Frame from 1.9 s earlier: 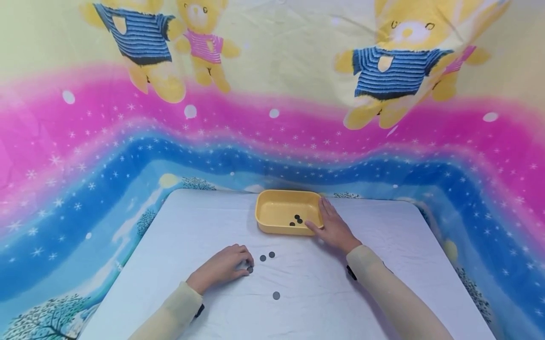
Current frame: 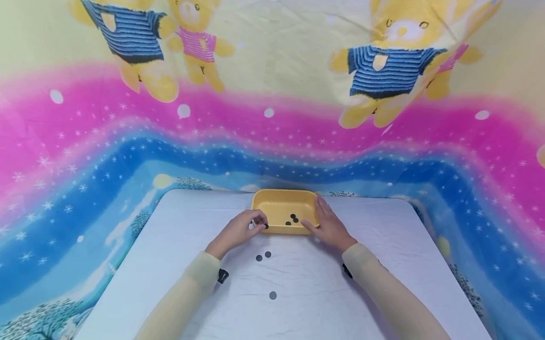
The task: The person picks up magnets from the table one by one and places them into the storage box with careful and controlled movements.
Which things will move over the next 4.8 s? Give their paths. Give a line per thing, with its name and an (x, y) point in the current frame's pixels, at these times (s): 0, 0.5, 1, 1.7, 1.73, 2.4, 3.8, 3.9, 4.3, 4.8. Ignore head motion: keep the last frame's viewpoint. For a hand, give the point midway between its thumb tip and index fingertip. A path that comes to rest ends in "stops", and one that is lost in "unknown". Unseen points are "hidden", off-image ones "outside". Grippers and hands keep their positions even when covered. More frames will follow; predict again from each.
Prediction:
small black round magnet: (266, 226) (275, 215) (279, 213) (282, 216) (282, 216) (280, 220) stops
left hand: (269, 227) (278, 216) (282, 213) (284, 216) (284, 216) (283, 220) (284, 214) (283, 214) (275, 217) (266, 226)

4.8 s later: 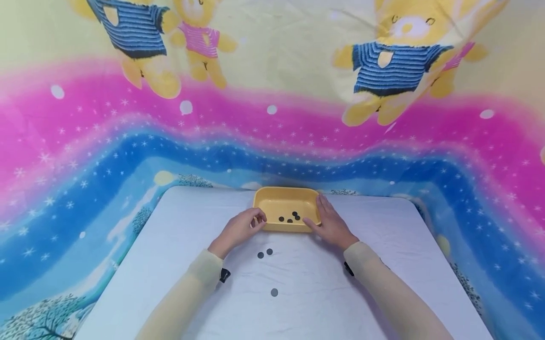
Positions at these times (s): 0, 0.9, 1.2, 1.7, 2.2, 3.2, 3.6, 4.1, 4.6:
small black round magnet: (261, 255) (261, 255) (261, 255) (261, 255) (261, 255) (261, 257) (262, 258) (263, 252) (266, 236)
left hand: (268, 224) (264, 248) (264, 251) (264, 254) (263, 256) (264, 258) (264, 259) (265, 253) (269, 236)

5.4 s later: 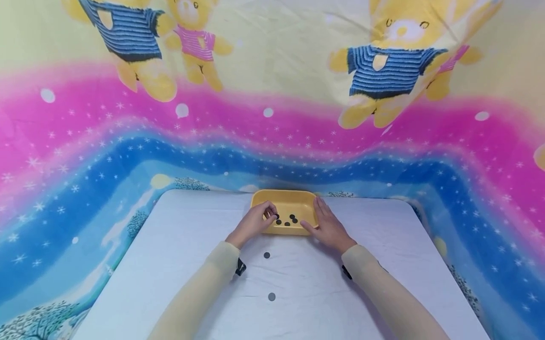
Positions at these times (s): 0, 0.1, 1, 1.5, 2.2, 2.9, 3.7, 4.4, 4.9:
left hand: (279, 217) (280, 215) (283, 212) (283, 214) (282, 215) (282, 215) (282, 212) (277, 218) (270, 230)

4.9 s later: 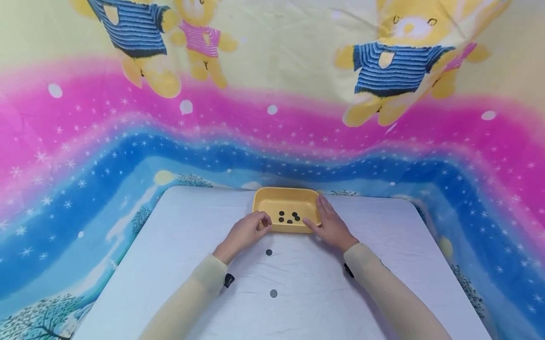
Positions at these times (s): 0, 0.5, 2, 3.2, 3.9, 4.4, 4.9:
small black round magnet: (269, 252) (269, 252) (270, 251) (269, 254) (271, 249) (271, 238) (273, 225)
left hand: (273, 228) (270, 241) (272, 253) (273, 255) (273, 250) (273, 238) (276, 226)

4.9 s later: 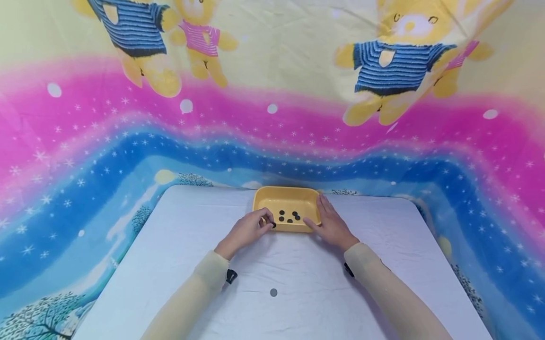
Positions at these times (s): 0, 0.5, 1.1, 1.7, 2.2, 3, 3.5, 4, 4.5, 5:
small black round magnet: (273, 225) (277, 215) (276, 210) (277, 209) (282, 208) (289, 208) stops
left hand: (276, 226) (279, 215) (278, 210) (279, 209) (284, 208) (291, 208) (292, 210) (292, 209) (294, 208) (291, 215)

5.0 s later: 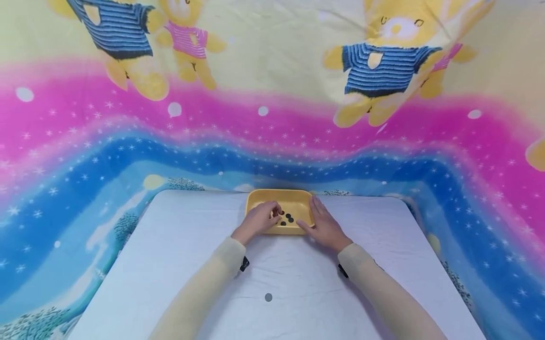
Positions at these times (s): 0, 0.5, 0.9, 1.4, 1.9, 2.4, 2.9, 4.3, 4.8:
small black round magnet: (268, 297) (268, 297) (268, 297) (268, 297) (268, 297) (267, 296) (267, 297) (263, 226) (268, 216)
left hand: (284, 217) (277, 228) (276, 239) (277, 265) (273, 290) (272, 296) (270, 298) (265, 228) (270, 217)

